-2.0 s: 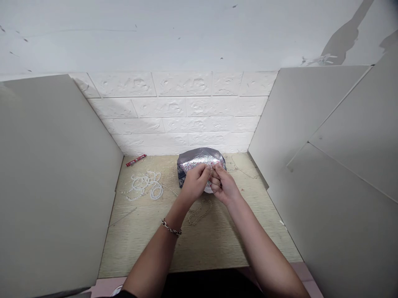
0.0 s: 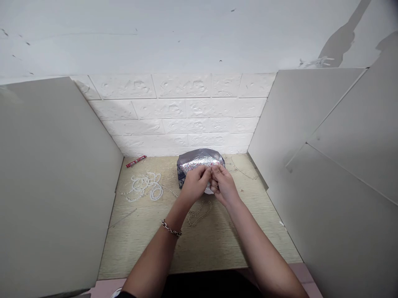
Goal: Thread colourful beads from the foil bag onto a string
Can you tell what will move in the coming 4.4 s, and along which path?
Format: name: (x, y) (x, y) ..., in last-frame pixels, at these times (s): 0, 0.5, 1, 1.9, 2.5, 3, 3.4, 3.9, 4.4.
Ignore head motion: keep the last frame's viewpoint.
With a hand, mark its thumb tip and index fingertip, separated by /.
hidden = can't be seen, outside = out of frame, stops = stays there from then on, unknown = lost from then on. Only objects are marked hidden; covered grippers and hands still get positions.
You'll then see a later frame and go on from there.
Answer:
thin beading string: (211, 170) (211, 169) (212, 169) (213, 172) (214, 176) (204, 175) (203, 154) (209, 168) (208, 168)
left hand: (211, 169)/(209, 179) (212, 167)/(209, 177) (212, 173)/(213, 181) (211, 172)/(210, 182) (212, 177)/(214, 181) (199, 166)/(210, 188) (187, 156)/(203, 164) (210, 167)/(210, 175) (208, 167)/(209, 170)
right hand: (214, 166)/(215, 172) (214, 167)/(215, 173) (216, 166)/(217, 172) (234, 151)/(233, 161) outside unknown

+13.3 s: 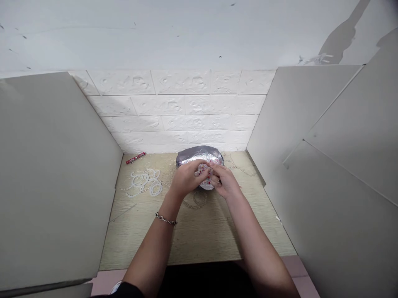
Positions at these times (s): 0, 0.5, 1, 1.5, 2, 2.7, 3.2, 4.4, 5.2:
left hand: (206, 171)/(207, 165) (203, 166)/(203, 166) (199, 167)/(204, 165) (205, 165)/(205, 167) (206, 166)/(209, 164) (207, 167)/(208, 167) stops

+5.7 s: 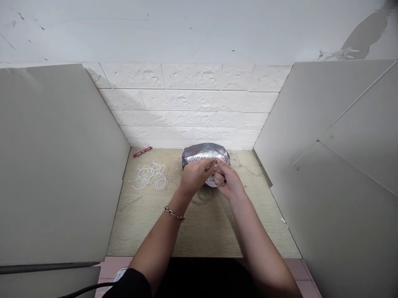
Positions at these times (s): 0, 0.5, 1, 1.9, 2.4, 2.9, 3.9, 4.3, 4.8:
thin beading string: (216, 161) (216, 161) (215, 162) (216, 160) (218, 159) (217, 160) (214, 156) (208, 152) (215, 159)
left hand: (214, 165)/(215, 161) (214, 165)/(215, 161) (213, 165)/(214, 161) (214, 164)/(217, 161) (213, 165)/(216, 159) (213, 165)/(215, 160) (209, 158)/(213, 158) (207, 156)/(215, 157) (214, 167)/(216, 176)
right hand: (218, 161)/(220, 166) (218, 160)/(220, 166) (218, 161)/(220, 167) (219, 159)/(220, 165) (220, 158)/(223, 167) (220, 158)/(221, 166) (220, 157)/(212, 159) (213, 150)/(205, 154) (228, 92)/(216, 99)

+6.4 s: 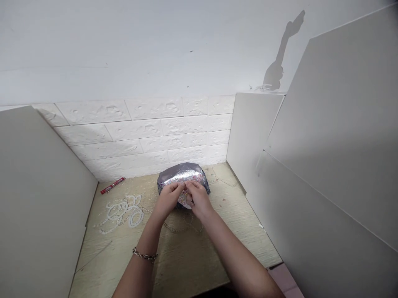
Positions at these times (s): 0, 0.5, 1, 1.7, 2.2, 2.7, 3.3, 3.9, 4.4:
left hand: (186, 185)/(186, 193) (193, 191)/(197, 191) (191, 189)/(193, 193) (185, 182)/(180, 194) (184, 182)/(177, 192) (184, 181)/(182, 190) (177, 179)/(183, 181) (186, 185)/(184, 182) (184, 185)/(184, 186)
right hand: (187, 182)/(186, 187) (189, 190)/(192, 183) (196, 181)/(196, 188) (187, 182)/(183, 188) unknown

